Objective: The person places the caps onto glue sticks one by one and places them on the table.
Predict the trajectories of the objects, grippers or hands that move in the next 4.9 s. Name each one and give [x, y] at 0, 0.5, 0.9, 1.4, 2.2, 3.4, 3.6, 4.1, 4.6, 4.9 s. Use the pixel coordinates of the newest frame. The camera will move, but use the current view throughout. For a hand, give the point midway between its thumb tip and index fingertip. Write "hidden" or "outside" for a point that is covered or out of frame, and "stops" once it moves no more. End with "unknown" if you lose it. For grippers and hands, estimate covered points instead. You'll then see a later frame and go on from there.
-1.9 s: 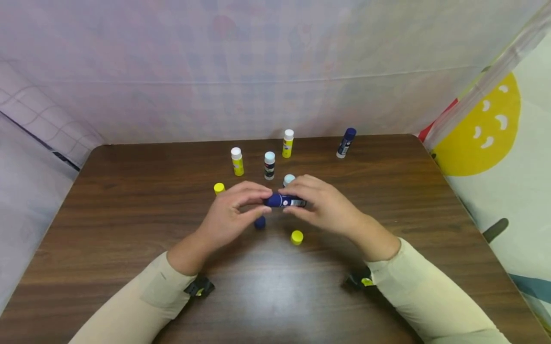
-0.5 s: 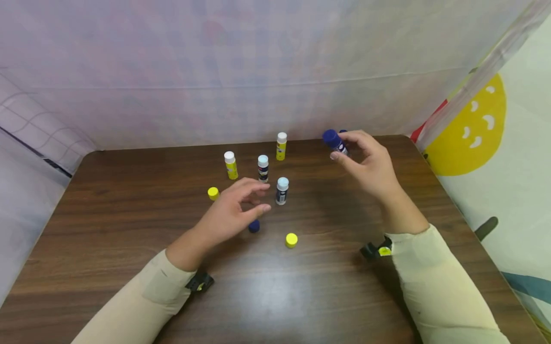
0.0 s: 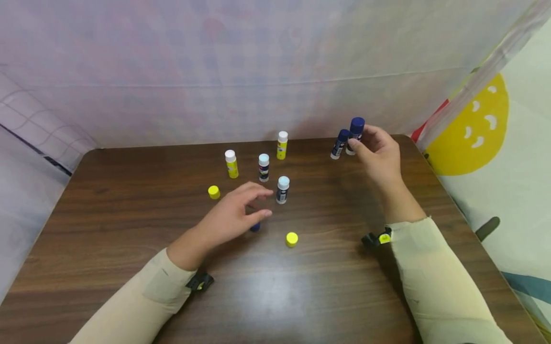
dark blue glue stick: [355, 135] [362, 135] [356, 139] [352, 141] [348, 144] stops
left hand: [280, 203] [280, 210] [279, 216] [278, 219] [274, 224] stops
right hand: [357, 136] [365, 134] [361, 138] [358, 141] [353, 145] [351, 147] [351, 147] [354, 145] [357, 145] [359, 144]

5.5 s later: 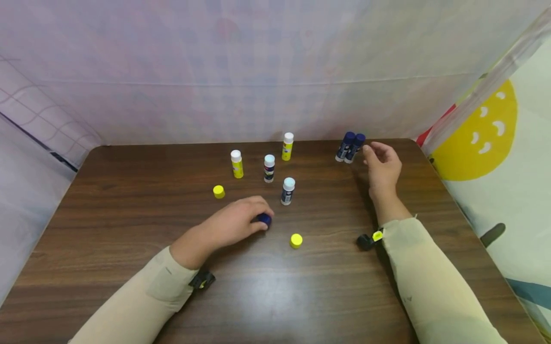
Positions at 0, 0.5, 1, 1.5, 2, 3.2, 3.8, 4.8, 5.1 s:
dark blue cap: [264, 220] [267, 216] [268, 214] [269, 212] [268, 211] [269, 207] stops
left hand: [279, 220] [280, 217] [281, 216] [280, 215] [280, 214] [280, 209] stops
right hand: [372, 145] [360, 145] [338, 150] [320, 160] [304, 171] [292, 185] stops

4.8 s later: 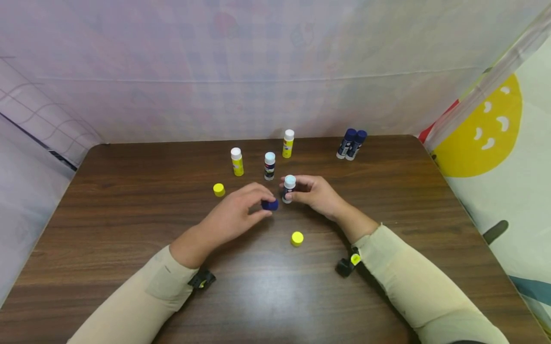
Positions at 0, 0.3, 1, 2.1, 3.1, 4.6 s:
dark blue glue stick: [288, 189] [288, 189] [286, 192] [280, 199] [292, 186] [293, 193]
dark blue cap: [270, 204] [270, 202] [268, 194] [266, 190] [265, 187] [270, 193]
left hand: [281, 207] [281, 205] [279, 198] [277, 194] [275, 190] [280, 196]
right hand: [291, 188] [291, 187] [290, 191] [285, 197] [296, 189] [293, 196]

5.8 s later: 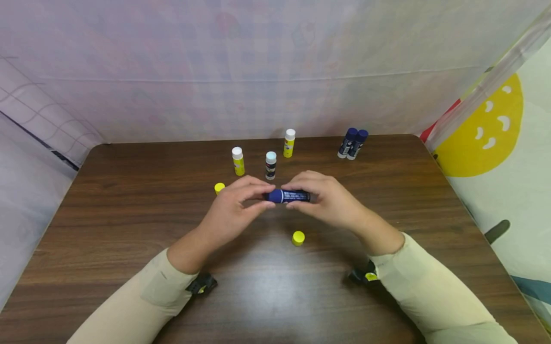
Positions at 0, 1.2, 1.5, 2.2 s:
dark blue glue stick: [293, 196] [295, 193] [298, 189] [327, 153]
dark blue cap: [274, 196] [277, 193] [279, 188] [317, 145]
left hand: [283, 197] [281, 195] [278, 192] [269, 183]
right hand: [293, 198] [296, 196] [299, 192] [330, 157]

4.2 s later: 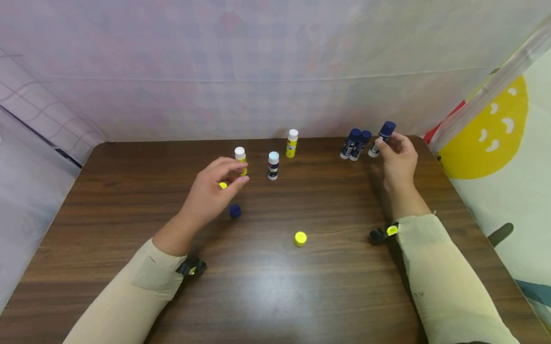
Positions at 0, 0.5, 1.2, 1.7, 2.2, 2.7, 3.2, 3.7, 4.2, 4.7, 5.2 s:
dark blue glue stick: [381, 141] [373, 145] stops
dark blue cap: [388, 128] [380, 134] [376, 138] stops
left hand: [257, 174] [265, 179] [300, 198] [314, 213] [317, 229] [314, 236] [314, 239] [313, 240] [313, 240] [312, 240] [313, 235]
right hand: [386, 137] [378, 143] [374, 146] [374, 147] [373, 148] [373, 148] [374, 148] [373, 149] [372, 149] [374, 147] [383, 144]

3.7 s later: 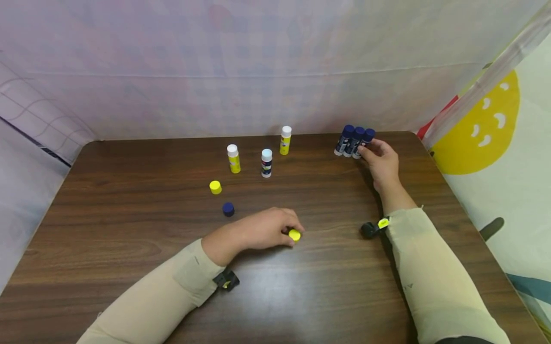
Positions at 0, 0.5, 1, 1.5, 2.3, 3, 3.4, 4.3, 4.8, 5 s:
yellow cap: [294, 235] [294, 236] [294, 236] [293, 232] [289, 222] [287, 219] [288, 216] stops
left hand: [307, 238] [307, 238] [306, 237] [306, 233] [302, 223] [300, 219] stops
right hand: [366, 145] [366, 145] [368, 143] [376, 140] [368, 137] [334, 131] [316, 130] [296, 134] [292, 136] [291, 137]

